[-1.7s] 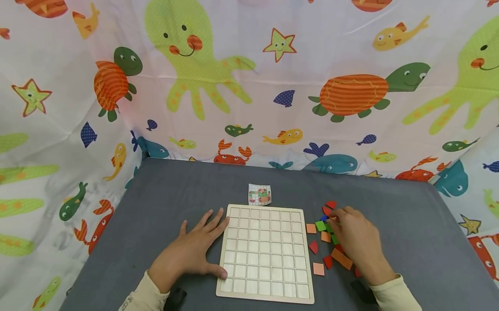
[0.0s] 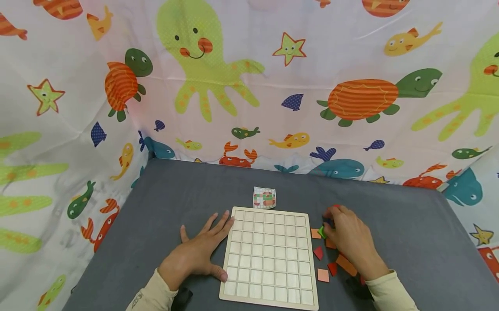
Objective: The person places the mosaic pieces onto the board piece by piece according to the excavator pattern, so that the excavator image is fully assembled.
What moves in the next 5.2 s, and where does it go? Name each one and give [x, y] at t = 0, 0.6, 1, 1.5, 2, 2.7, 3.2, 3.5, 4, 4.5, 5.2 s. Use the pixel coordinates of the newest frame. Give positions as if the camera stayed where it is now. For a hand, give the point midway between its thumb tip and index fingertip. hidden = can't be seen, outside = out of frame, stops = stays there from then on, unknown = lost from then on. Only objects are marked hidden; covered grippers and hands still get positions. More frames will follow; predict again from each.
right hand: [325, 221] [305, 239] [302, 244] [304, 245] [304, 246] [306, 245] [306, 245] [318, 235] [338, 226] stops

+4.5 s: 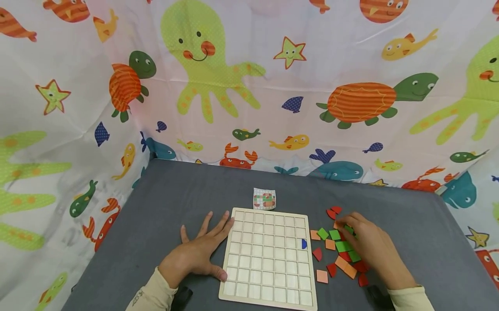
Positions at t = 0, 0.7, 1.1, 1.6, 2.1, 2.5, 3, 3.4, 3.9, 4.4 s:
orange square tile: [337, 225] [335, 223] [320, 226] [317, 228] [314, 230] [309, 243] [303, 255] stops
right hand: [336, 228] [338, 227] [325, 228] [327, 222] [318, 231] [309, 244] [304, 258] [303, 259] [303, 260] [308, 249]

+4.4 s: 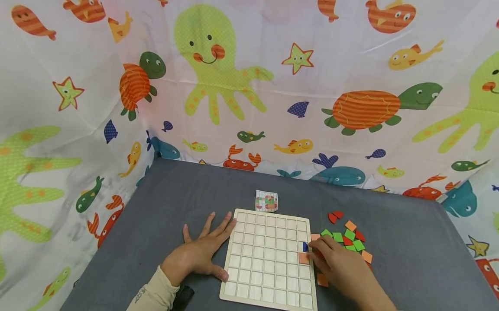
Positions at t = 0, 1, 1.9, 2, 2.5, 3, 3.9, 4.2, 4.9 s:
green square tile: [326, 233] [326, 235] [320, 233] [315, 235] [295, 245] stops
right hand: [309, 253] [324, 236] [318, 233] [314, 235] [295, 245] [291, 247] [290, 247] [296, 244] [327, 234]

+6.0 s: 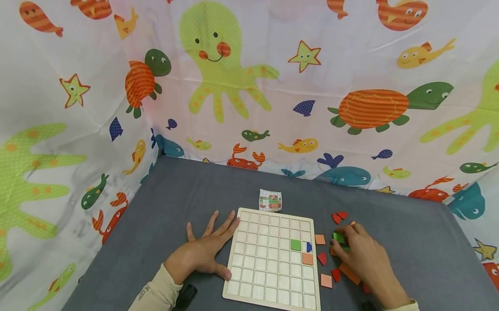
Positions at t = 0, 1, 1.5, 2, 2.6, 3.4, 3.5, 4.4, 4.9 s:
green square tile: [338, 238] [299, 256] stops
right hand: [335, 237] [297, 259] [294, 260] [294, 259] [302, 255] [353, 252] stops

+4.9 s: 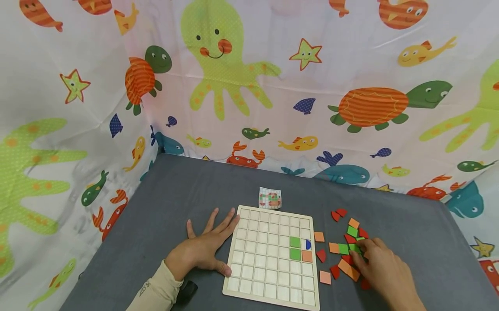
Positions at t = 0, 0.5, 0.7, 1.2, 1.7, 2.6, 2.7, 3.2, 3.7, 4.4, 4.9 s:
green square tile: [354, 248] [355, 248] [352, 246] [300, 245] [284, 251] stops
right hand: [355, 250] [355, 250] [351, 247] [303, 247] [286, 255] [287, 255] [290, 254] [328, 244] [341, 248] stops

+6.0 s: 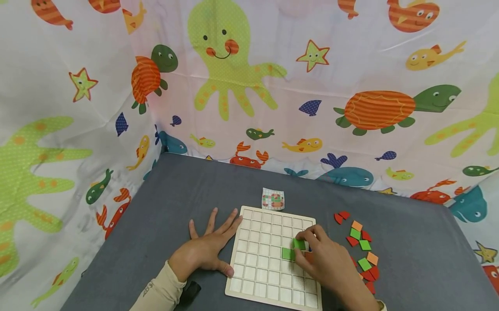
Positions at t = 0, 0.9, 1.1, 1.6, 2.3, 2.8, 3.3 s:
green square tile: [299, 244] [277, 250] stops
right hand: [297, 244] [275, 252] [274, 252] [274, 253] [303, 246] [343, 243] [362, 245]

